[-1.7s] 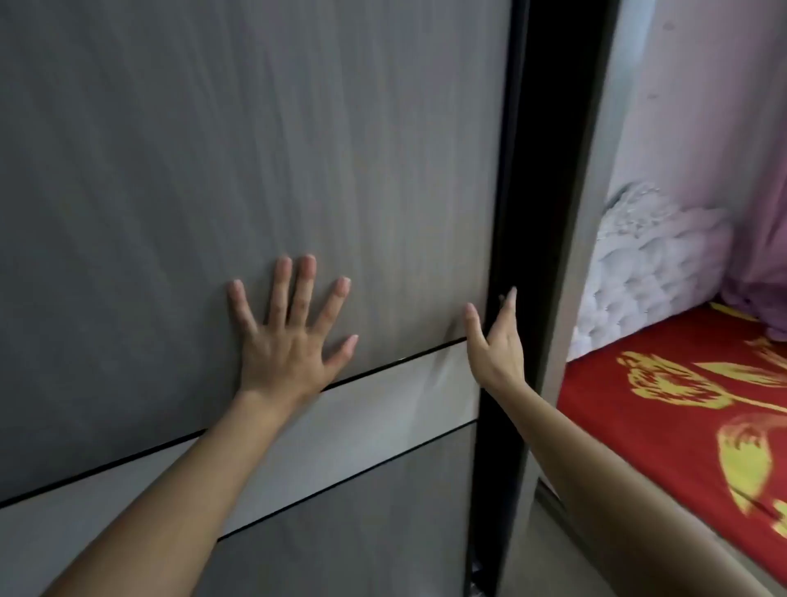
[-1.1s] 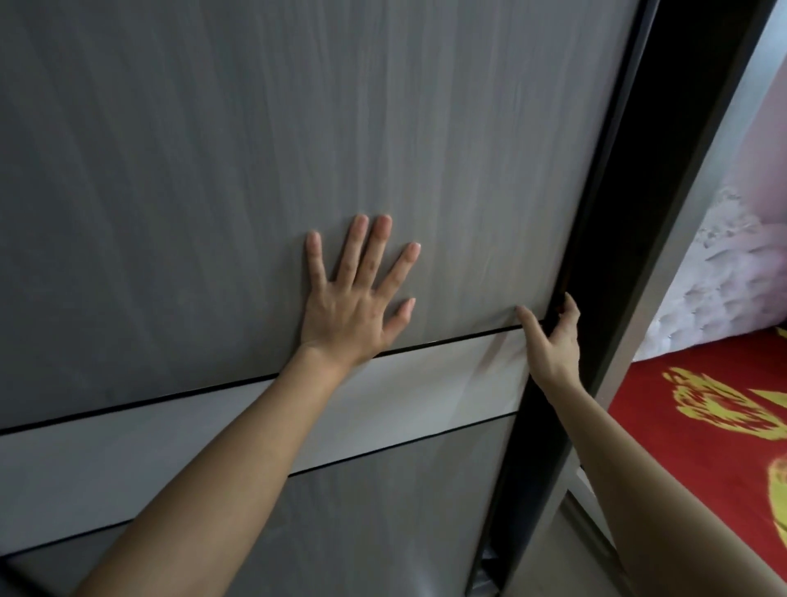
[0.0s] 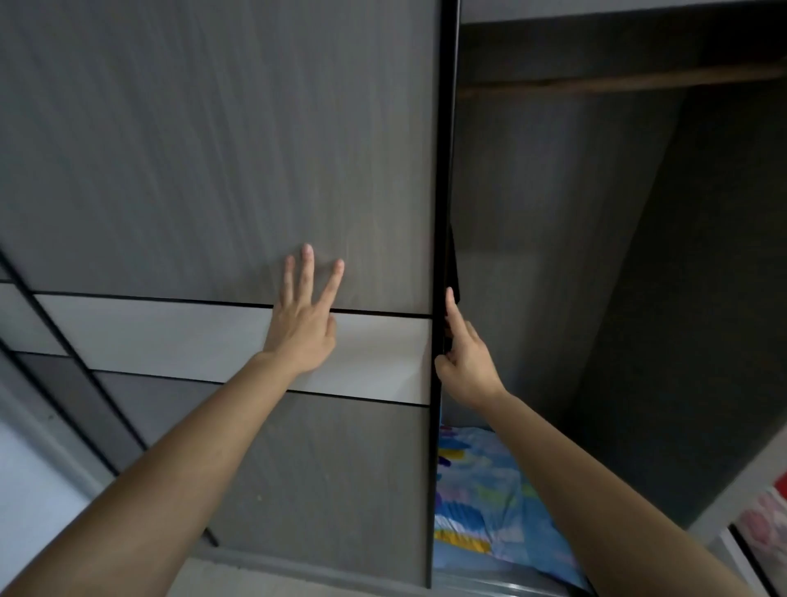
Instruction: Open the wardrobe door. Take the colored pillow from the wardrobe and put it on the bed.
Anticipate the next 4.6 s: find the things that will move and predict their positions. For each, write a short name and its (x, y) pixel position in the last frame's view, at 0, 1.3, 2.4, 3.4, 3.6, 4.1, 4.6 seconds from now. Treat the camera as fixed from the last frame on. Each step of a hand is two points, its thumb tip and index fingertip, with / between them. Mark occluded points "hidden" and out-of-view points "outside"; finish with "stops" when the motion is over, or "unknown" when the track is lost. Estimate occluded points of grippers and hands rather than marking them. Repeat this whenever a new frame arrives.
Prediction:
gray sliding wardrobe door with white stripe: (234, 246) (132, 250) (342, 423) hidden hidden hidden hidden
multicolored patterned pillow: (492, 499) (492, 499) (492, 499) (492, 499) (477, 491) (485, 471) (508, 509)
left hand: (328, 313)/(335, 260) (302, 297)/(304, 256) (483, 423)/(490, 394) (459, 537)/(460, 498) (461, 542)/(461, 502) (456, 487)/(460, 455) (469, 474)/(482, 459)
right hand: (444, 354)/(450, 287) (384, 350)/(366, 313) (570, 444)/(574, 426) (495, 547)/(503, 509) (503, 538)/(503, 512) (499, 481)/(502, 470) (527, 499)/(529, 487)

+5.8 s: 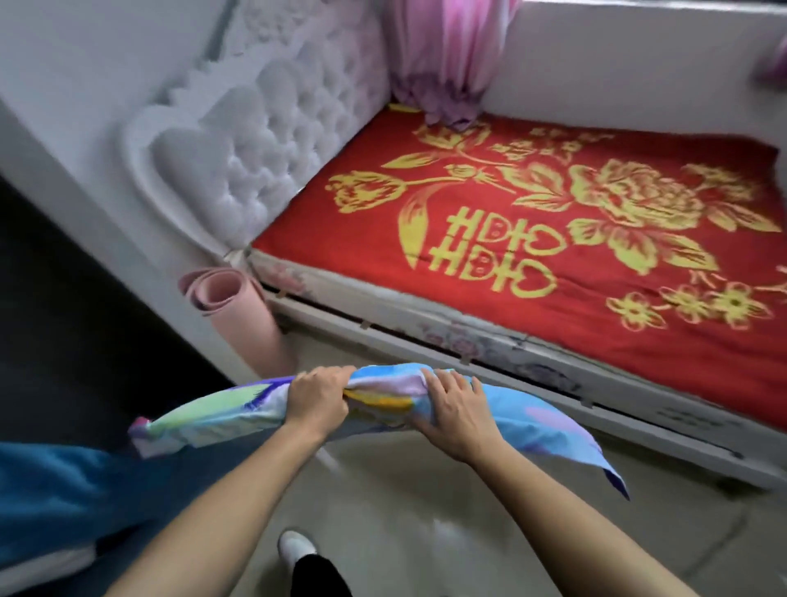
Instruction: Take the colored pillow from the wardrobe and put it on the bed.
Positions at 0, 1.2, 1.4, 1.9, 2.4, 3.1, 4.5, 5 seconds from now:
multicolored patterned pillow: (384, 400) (376, 167) (372, 139) (358, 116) (353, 96) (375, 138) (352, 153) (356, 161)
left hand: (337, 395)/(354, 370) (365, 154)/(363, 154) (360, 124)/(358, 123) (345, 109)/(343, 110) (345, 92)/(343, 106) (360, 128)/(358, 141) (324, 161)/(316, 156) (318, 194)/(315, 188)
right hand: (409, 415)/(425, 376) (406, 155)/(412, 153) (395, 128)/(403, 129) (380, 112)/(382, 104) (379, 89)/(376, 84) (388, 127)/(394, 119) (370, 173)/(391, 178) (361, 203)/(375, 197)

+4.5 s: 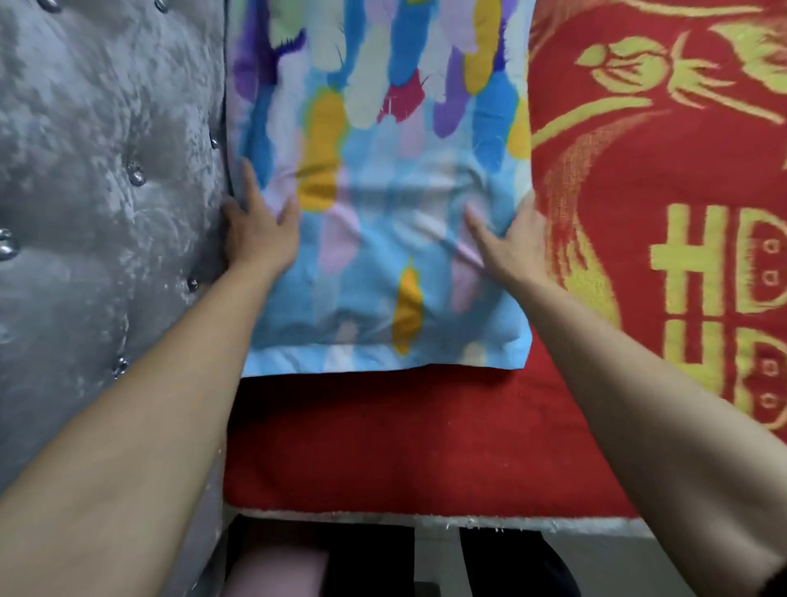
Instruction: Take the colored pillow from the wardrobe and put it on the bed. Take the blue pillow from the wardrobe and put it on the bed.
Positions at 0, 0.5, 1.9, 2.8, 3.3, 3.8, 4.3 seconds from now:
multicolored patterned pillow: (381, 148) (384, 154) (429, 310) (429, 310) (429, 310) (429, 310) hidden
left hand: (290, 199)/(245, 172) (321, 304)/(293, 274) unknown
right hand: (468, 214)/(519, 197) (462, 311)/(484, 271) unknown

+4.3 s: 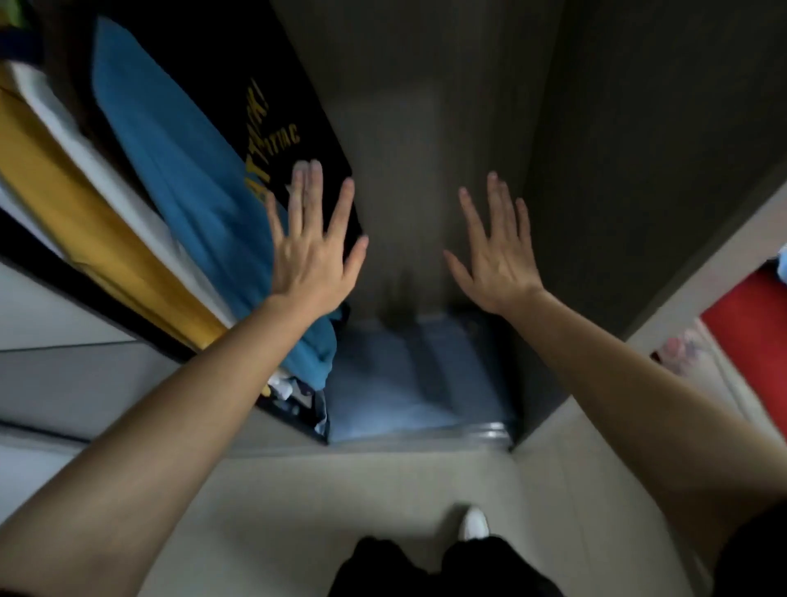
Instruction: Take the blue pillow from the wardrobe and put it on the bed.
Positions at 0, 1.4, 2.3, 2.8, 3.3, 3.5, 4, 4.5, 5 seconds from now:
plain blue pillow: (412, 375) (413, 388) (405, 386) (409, 429) (457, 540) outside outside outside outside
left hand: (363, 235)/(344, 178) (402, 427)/(402, 397) (380, 429)/(388, 396) (388, 465)/(402, 412) (433, 520)/(455, 511) (509, 590)/(533, 585) outside outside outside
right hand: (449, 250)/(470, 190) (435, 425)/(435, 394) (431, 426)/(424, 404) (429, 454)/(425, 428) (499, 589)/(497, 542) outside outside outside outside

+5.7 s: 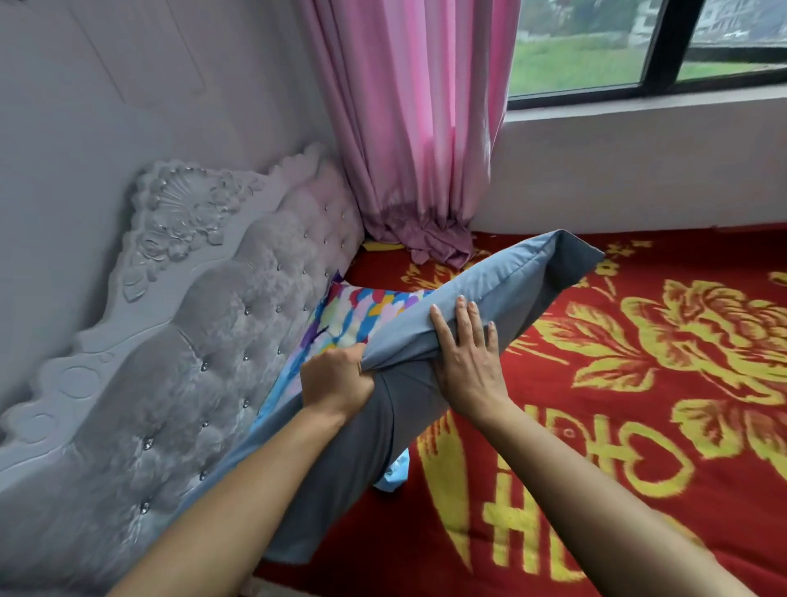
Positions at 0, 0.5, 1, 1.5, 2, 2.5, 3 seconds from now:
plain blue pillow: (400, 394) (371, 355) (347, 341) (351, 356) (342, 347) stops
left hand: (357, 379)/(355, 369) (355, 322)/(342, 334) (317, 323)/(312, 322) (315, 375)/(303, 362) (294, 348)/(293, 348) (299, 379)/(286, 366) (301, 391)/(290, 376)
right hand: (440, 359)/(439, 308) (407, 346)/(432, 336) (351, 357)/(371, 344) (336, 372)/(347, 361) (357, 360)/(401, 356) (352, 379)/(372, 364) (349, 407)/(369, 389)

